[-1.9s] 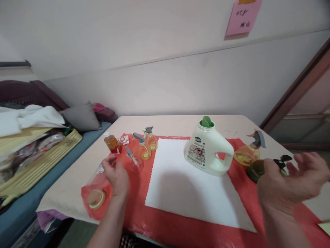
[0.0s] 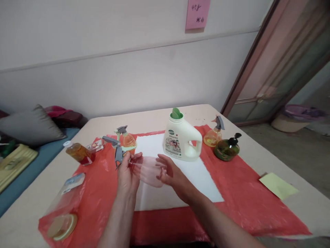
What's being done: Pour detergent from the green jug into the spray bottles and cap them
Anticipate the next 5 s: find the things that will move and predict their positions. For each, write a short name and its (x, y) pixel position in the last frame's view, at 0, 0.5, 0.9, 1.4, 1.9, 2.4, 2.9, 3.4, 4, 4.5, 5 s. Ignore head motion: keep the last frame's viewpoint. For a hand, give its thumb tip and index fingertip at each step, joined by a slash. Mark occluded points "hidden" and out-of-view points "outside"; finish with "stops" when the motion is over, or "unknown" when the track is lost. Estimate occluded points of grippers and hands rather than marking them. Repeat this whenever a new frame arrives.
pink translucent spray bottle: (150, 172) (160, 175) (159, 166) (154, 147) (154, 147) (150, 145) (155, 166) (156, 163) (154, 167) stops
grey and mint spray head of the pink bottle: (119, 156) (103, 158) (124, 152) (141, 154) stops
pale green detergent jug: (180, 138) (180, 138) (180, 138) (180, 138) (180, 138) (180, 138) (180, 138) (181, 138) (199, 147) (220, 163) (221, 164)
left hand: (131, 151)/(132, 157) (114, 152)/(115, 156) (135, 155)/(131, 155) (144, 162)/(138, 155) (143, 160)/(148, 155) (133, 160)/(135, 156) (158, 172)/(154, 158) (159, 164)/(147, 151) (178, 177)/(173, 161) (173, 162)/(175, 160) (169, 158)/(174, 158)
right hand: (160, 173)/(158, 158) (171, 189)/(163, 164) (166, 176)/(164, 160) (167, 180)/(160, 157) (159, 165)/(157, 153) (148, 148)/(150, 136) (164, 172)/(159, 157) (181, 145)/(188, 137) (184, 141)/(192, 138) unknown

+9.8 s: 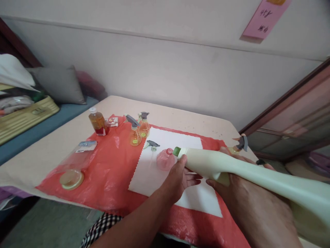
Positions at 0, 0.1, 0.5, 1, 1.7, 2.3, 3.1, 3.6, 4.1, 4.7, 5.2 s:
grey and mint spray head of the pink bottle: (153, 145) (153, 145) (153, 145) (153, 145) (153, 145) (153, 145) (153, 145) (153, 145) (153, 145) (165, 127) (193, 142)
pale green detergent jug: (243, 176) (244, 176) (244, 176) (242, 175) (243, 176) (243, 176) (243, 175) (210, 155) (206, 150) (209, 150) (209, 150)
left hand: (184, 154)/(195, 161) (183, 154)/(195, 161) (184, 154)/(195, 161) (183, 154)/(194, 160) (183, 154)/(194, 160) (183, 154)/(194, 160) (184, 154)/(193, 161) (165, 145)/(165, 148) (152, 158)/(151, 158) (160, 150)/(159, 153) (179, 162)/(178, 159)
right hand: (214, 173)/(220, 149) (213, 173)/(220, 147) (213, 174)/(219, 148) (212, 172)/(219, 147) (213, 173)/(220, 146) (213, 174)/(220, 147) (212, 170)/(224, 149) (208, 151)/(211, 149) (205, 151)/(207, 148) (198, 157)/(196, 156) (180, 161)/(175, 164)

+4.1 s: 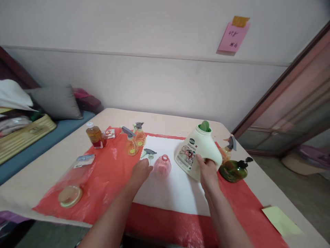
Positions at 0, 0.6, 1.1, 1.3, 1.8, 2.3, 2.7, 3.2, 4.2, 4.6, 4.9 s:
grey and mint spray head of the pink bottle: (150, 153) (158, 135) (181, 148) (161, 151) (152, 141) (171, 150) (155, 142) (151, 139) (146, 137) stops
left hand: (150, 166)/(149, 166) (155, 157)/(155, 160) (172, 167)/(172, 164) (161, 153)/(160, 153) (156, 143)/(153, 143) (170, 158)/(168, 154) (161, 149)/(156, 146) (153, 142)/(157, 144) (145, 139)/(149, 139) stops
right hand: (197, 154)/(200, 151) (189, 161)/(189, 160) (173, 166)/(169, 169) (168, 169)/(165, 167) (185, 159)/(183, 156) (184, 162)/(183, 156) (180, 163)/(179, 158) (175, 165)/(179, 154) (179, 161)/(170, 159) (175, 165)/(173, 155) (183, 158)/(172, 158)

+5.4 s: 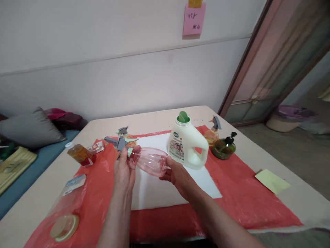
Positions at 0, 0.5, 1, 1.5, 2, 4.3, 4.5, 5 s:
pink translucent spray bottle: (152, 162) (150, 164) (161, 169) (169, 168) (226, 144) (240, 165) stops
grey and mint spray head of the pink bottle: (122, 145) (122, 147) (154, 163) (172, 145) (281, 117) (259, 148) stops
yellow translucent spray bottle: (122, 153) (122, 153) (122, 153) (122, 153) (122, 153) hidden (128, 161) (156, 171)
grey and mint spray head of the yellow bottle: (111, 141) (111, 141) (111, 141) (111, 141) (111, 141) hidden (108, 144) (134, 144)
left hand: (126, 147)/(130, 146) (127, 146)/(130, 146) (160, 164)/(155, 157) (151, 163)/(145, 152) (146, 159)/(145, 154) unknown
right hand: (167, 155)/(158, 158) (162, 161)/(158, 160) (153, 177)/(157, 157) (164, 172)/(169, 155) (224, 143)/(221, 132) (173, 161)/(175, 148) (161, 164)/(160, 160) (163, 158)/(152, 168)

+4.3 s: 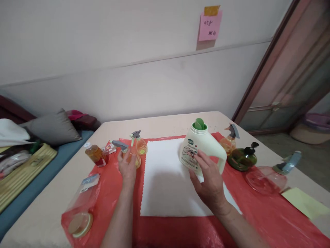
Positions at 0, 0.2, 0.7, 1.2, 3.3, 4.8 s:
yellow translucent spray bottle: hidden (143, 165) (173, 179) (171, 173) (183, 171) (168, 171)
grey and mint spray head of the yellow bottle: hidden (124, 146) (150, 148) (144, 155) (153, 158) (155, 166)
right hand: (190, 169)/(193, 156) (177, 171)/(175, 167) (179, 165)/(167, 174) (172, 181)/(177, 163) (182, 181)/(183, 163) (198, 150)/(202, 146)

